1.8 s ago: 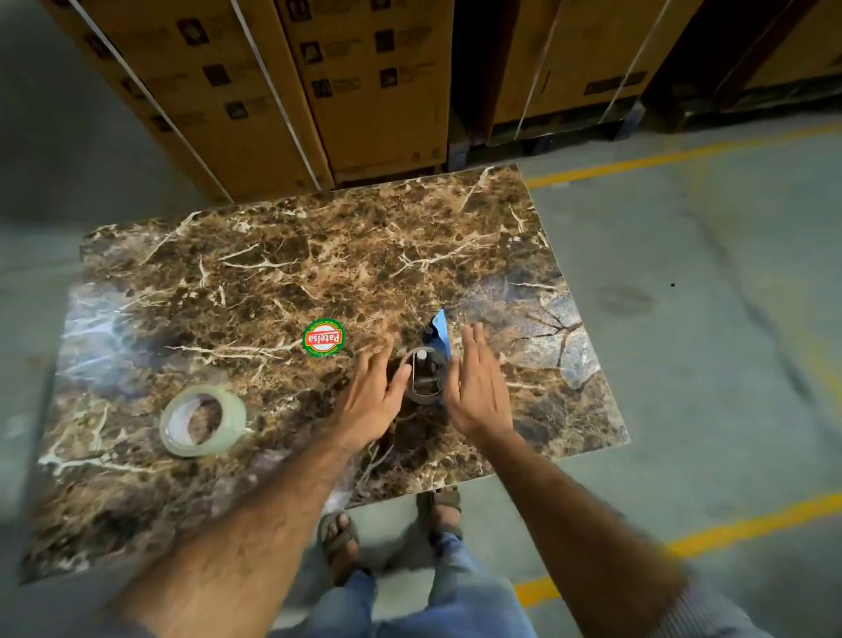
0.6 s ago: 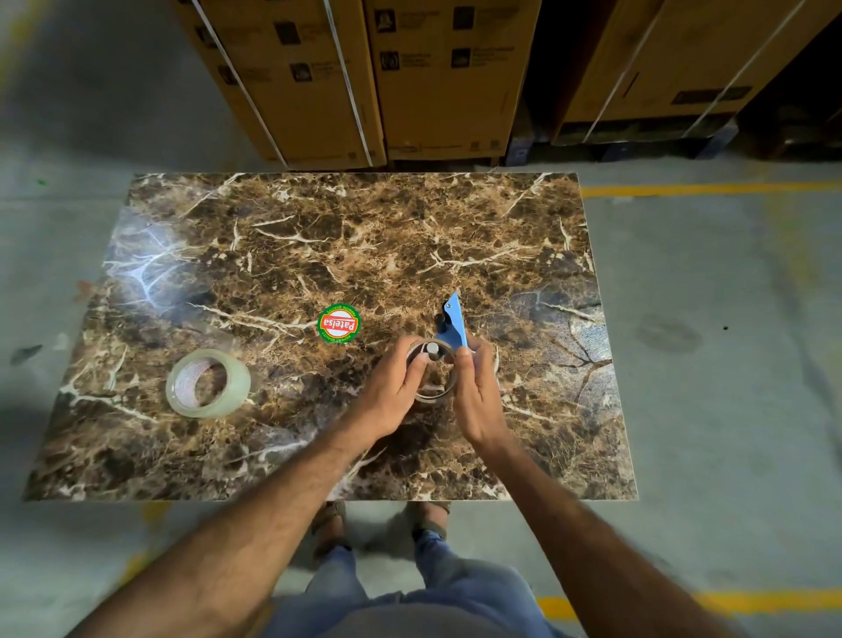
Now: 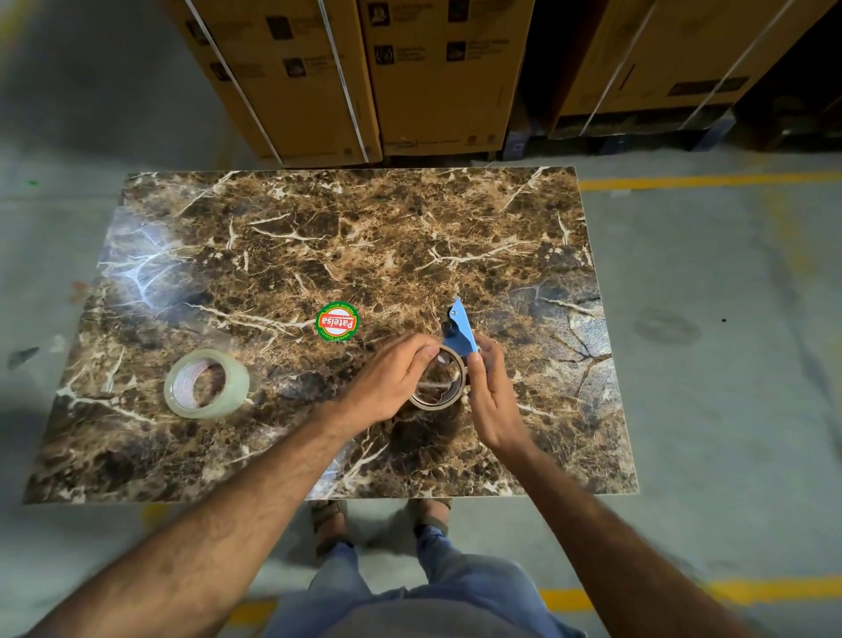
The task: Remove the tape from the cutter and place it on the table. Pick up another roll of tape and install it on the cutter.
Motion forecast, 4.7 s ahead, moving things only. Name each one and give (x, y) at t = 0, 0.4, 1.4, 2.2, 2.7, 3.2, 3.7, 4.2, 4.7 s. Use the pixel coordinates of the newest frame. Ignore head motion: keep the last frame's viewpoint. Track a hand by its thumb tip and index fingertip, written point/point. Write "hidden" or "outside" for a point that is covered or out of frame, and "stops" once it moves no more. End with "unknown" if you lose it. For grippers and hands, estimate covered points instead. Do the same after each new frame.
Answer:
blue tape cutter: (462, 345) (474, 343) (490, 375) (370, 391) (306, 388) (286, 398) (294, 420) (288, 399) (280, 399)
nearly empty tape roll: (435, 378) (441, 365) (412, 322) stops
full roll of clear tape: (207, 383) (207, 383) (207, 383) (207, 383) (204, 388) (207, 401) stops
left hand: (433, 349)/(438, 347) (436, 330)/(443, 330) (397, 306)/(387, 298) (166, 384)/(134, 363) (182, 377)/(182, 377) (192, 387)/(182, 380) (210, 323)/(219, 297) (191, 346)/(200, 340) (185, 360)/(195, 349)
right hand: (472, 355)/(465, 341) (479, 354)/(471, 341) (502, 384)/(498, 370) (382, 393)/(379, 392) (314, 395)/(308, 405) (296, 402)/(288, 424) (301, 423)/(291, 440) (292, 406)/(290, 421) (288, 406)/(282, 420)

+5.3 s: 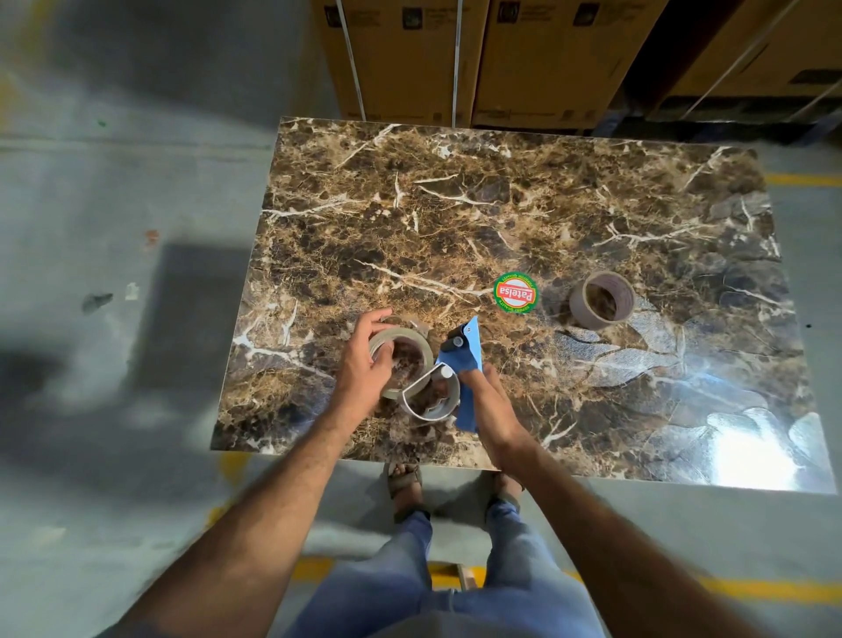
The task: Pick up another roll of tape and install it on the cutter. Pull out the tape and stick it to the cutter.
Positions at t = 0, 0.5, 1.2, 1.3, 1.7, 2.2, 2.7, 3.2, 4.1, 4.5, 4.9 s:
blue tape cutter: (462, 364) (515, 364) (525, 362) (523, 361) (517, 372) (514, 383) (500, 405) (490, 412) (505, 413) (504, 413) (490, 417)
full roll of clear tape: (400, 362) (410, 363) (459, 384) (461, 386) (466, 398) (460, 421) (447, 436) (437, 449) (448, 443) (447, 440) (434, 445)
left hand: (388, 353)/(387, 312) (392, 352)/(396, 301) (440, 353)/(447, 297) (443, 353)/(448, 298) (445, 363)/(461, 307) (437, 385)/(456, 326) (444, 407)/(458, 344) (485, 396)/(476, 381) (501, 377)/(521, 375) (497, 390)/(515, 387) (482, 397)/(495, 389)
right hand: (460, 376)/(458, 382) (518, 362)/(511, 377) (526, 357)/(516, 368) (522, 354)/(511, 371) (506, 370)/(490, 385) (496, 389)/(469, 415) (455, 429)/(469, 395) (454, 449)/(466, 415) (461, 448)/(474, 412) (463, 446)/(474, 409) (444, 448)/(473, 413)

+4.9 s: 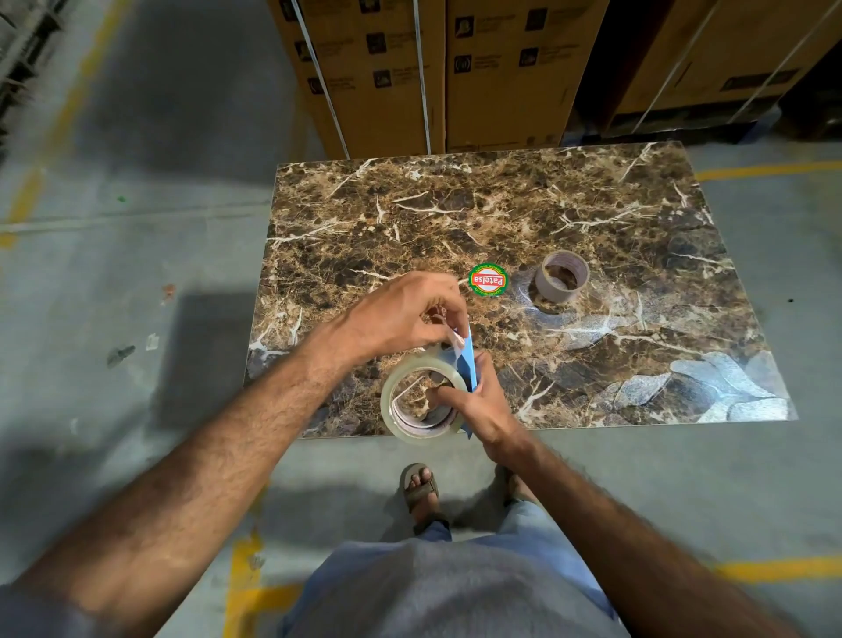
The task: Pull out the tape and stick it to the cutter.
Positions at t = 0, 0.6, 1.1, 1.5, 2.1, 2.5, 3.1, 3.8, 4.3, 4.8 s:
blue tape cutter: (467, 368) (466, 367) (463, 377) (459, 388) (459, 374) (460, 378) (467, 367) (480, 280) (497, 259) (503, 271)
full roll of clear tape: (424, 399) (423, 399) (421, 408) (413, 419) (417, 410) (419, 419) (422, 402) (442, 320) (462, 308) (476, 329)
left hand: (451, 339)/(460, 330) (444, 346)/(452, 343) (446, 351)/(443, 351) (449, 367)/(449, 369) (426, 362)/(439, 350) (417, 358)/(441, 347) (420, 326)/(438, 316) (437, 235)/(448, 222) (435, 222)/(457, 225) (446, 231)/(462, 242)
right hand: (430, 396)/(454, 370) (437, 394)/(456, 372) (435, 400)/(455, 376) (429, 417)/(448, 380) (434, 412)/(449, 381) (434, 420)/(448, 385) (425, 397)/(450, 366) (451, 317)/(468, 287) (475, 287)/(472, 263) (487, 280)/(471, 272)

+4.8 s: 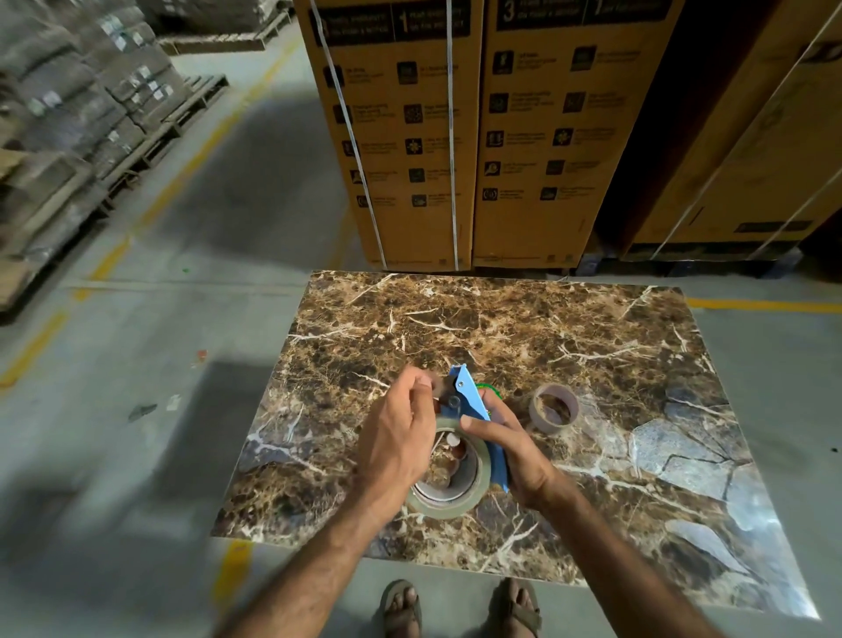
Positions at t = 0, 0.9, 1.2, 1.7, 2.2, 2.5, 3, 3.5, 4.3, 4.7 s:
blue tape cutter: (476, 414) (484, 422) (484, 413) (490, 423) (491, 433) (489, 433) (480, 448) (487, 453) (479, 446) (473, 437)
full roll of clear tape: (445, 468) (439, 473) (437, 465) (444, 474) (437, 483) (434, 485) (424, 495) (440, 512) (451, 503) (452, 493)
left hand: (422, 376)/(438, 386) (436, 378)/(443, 399) (440, 369)/(444, 392) (442, 375)/(449, 390) (446, 382)/(451, 397) (445, 386)/(450, 400) (447, 395)/(450, 410) (440, 388)/(452, 385) (420, 373)/(444, 371) (455, 370)/(438, 372)
right hand: (456, 425)/(451, 407) (463, 427)/(456, 410) (468, 423)/(462, 399) (471, 434)/(468, 412) (468, 448)/(466, 421) (471, 448)/(462, 422) (465, 462)/(452, 436) (471, 459)/(456, 446) (455, 458)/(465, 447) (457, 457)/(480, 448)

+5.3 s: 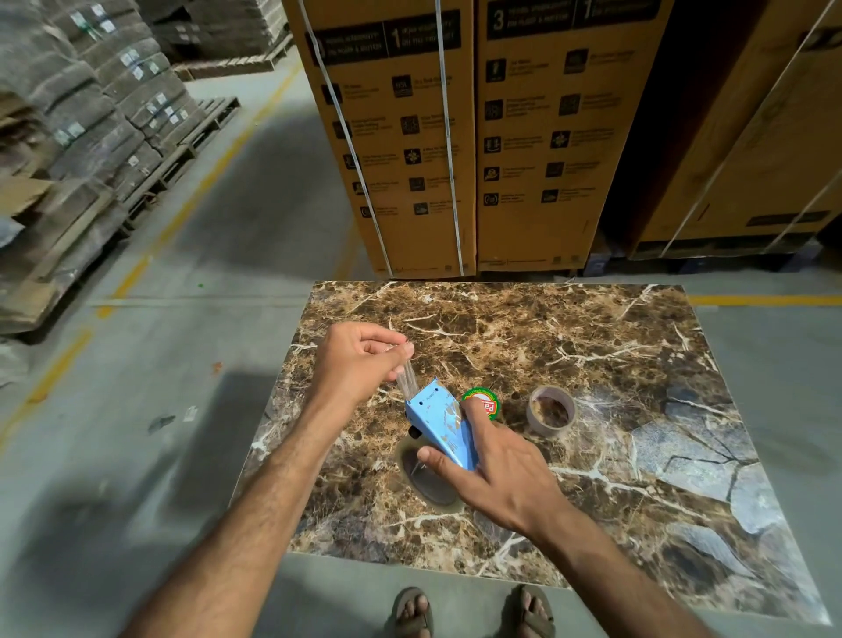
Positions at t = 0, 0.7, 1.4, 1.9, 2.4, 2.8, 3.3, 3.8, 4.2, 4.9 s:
blue tape cutter: (445, 429) (450, 424) (464, 424) (471, 411) (465, 406) (471, 380) (471, 346) (470, 313) (472, 298) (441, 247)
full roll of clear tape: (432, 471) hidden hidden hidden (442, 444) (426, 427) (420, 389) (415, 353) (423, 341) (412, 302)
left hand: (409, 348)/(401, 340) (439, 341)/(432, 330) (471, 410)/(474, 391) (460, 444)/(478, 398) (448, 379)/(419, 332) (429, 389)/(434, 371) (417, 355)/(426, 335) (409, 299)/(421, 295) (416, 282)/(425, 279) (369, 255)/(394, 252)
right hand: (426, 454)/(459, 429) (432, 437)/(468, 408) (443, 427)/(476, 400) (451, 421)/(487, 406) (440, 418)/(481, 397) (449, 389)/(464, 378) (469, 353)/(467, 318) (473, 316)/(466, 290) (478, 295)/(475, 270) (447, 253)/(448, 230)

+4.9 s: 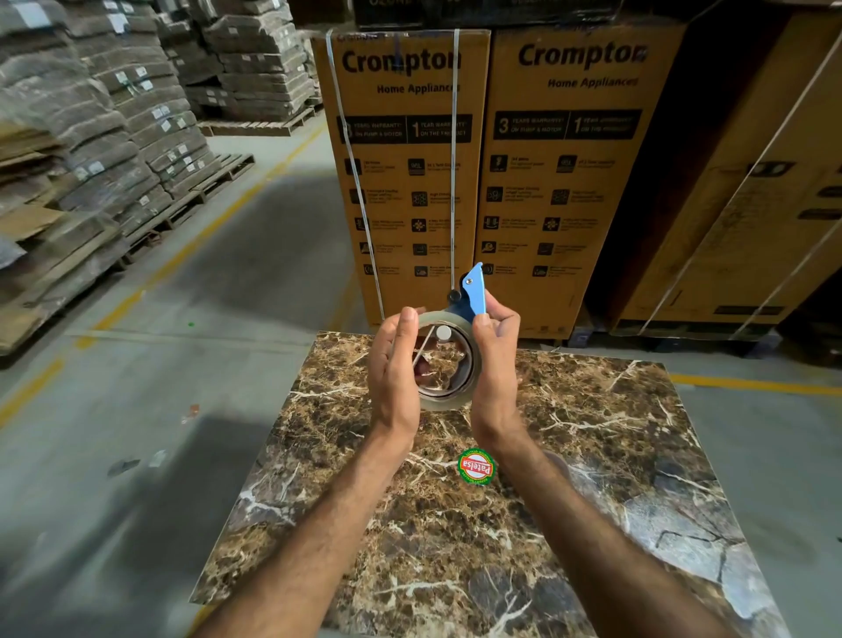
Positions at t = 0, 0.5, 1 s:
blue tape cutter: (470, 313) (435, 351) (432, 446)
full roll of clear tape: (439, 359) (409, 392) (411, 477)
left hand: (407, 315)/(425, 314) (384, 360)/(404, 362) (390, 451)/(402, 452)
right hand: (476, 318)/(475, 299) (436, 357)/(437, 339) (433, 448)/(431, 441)

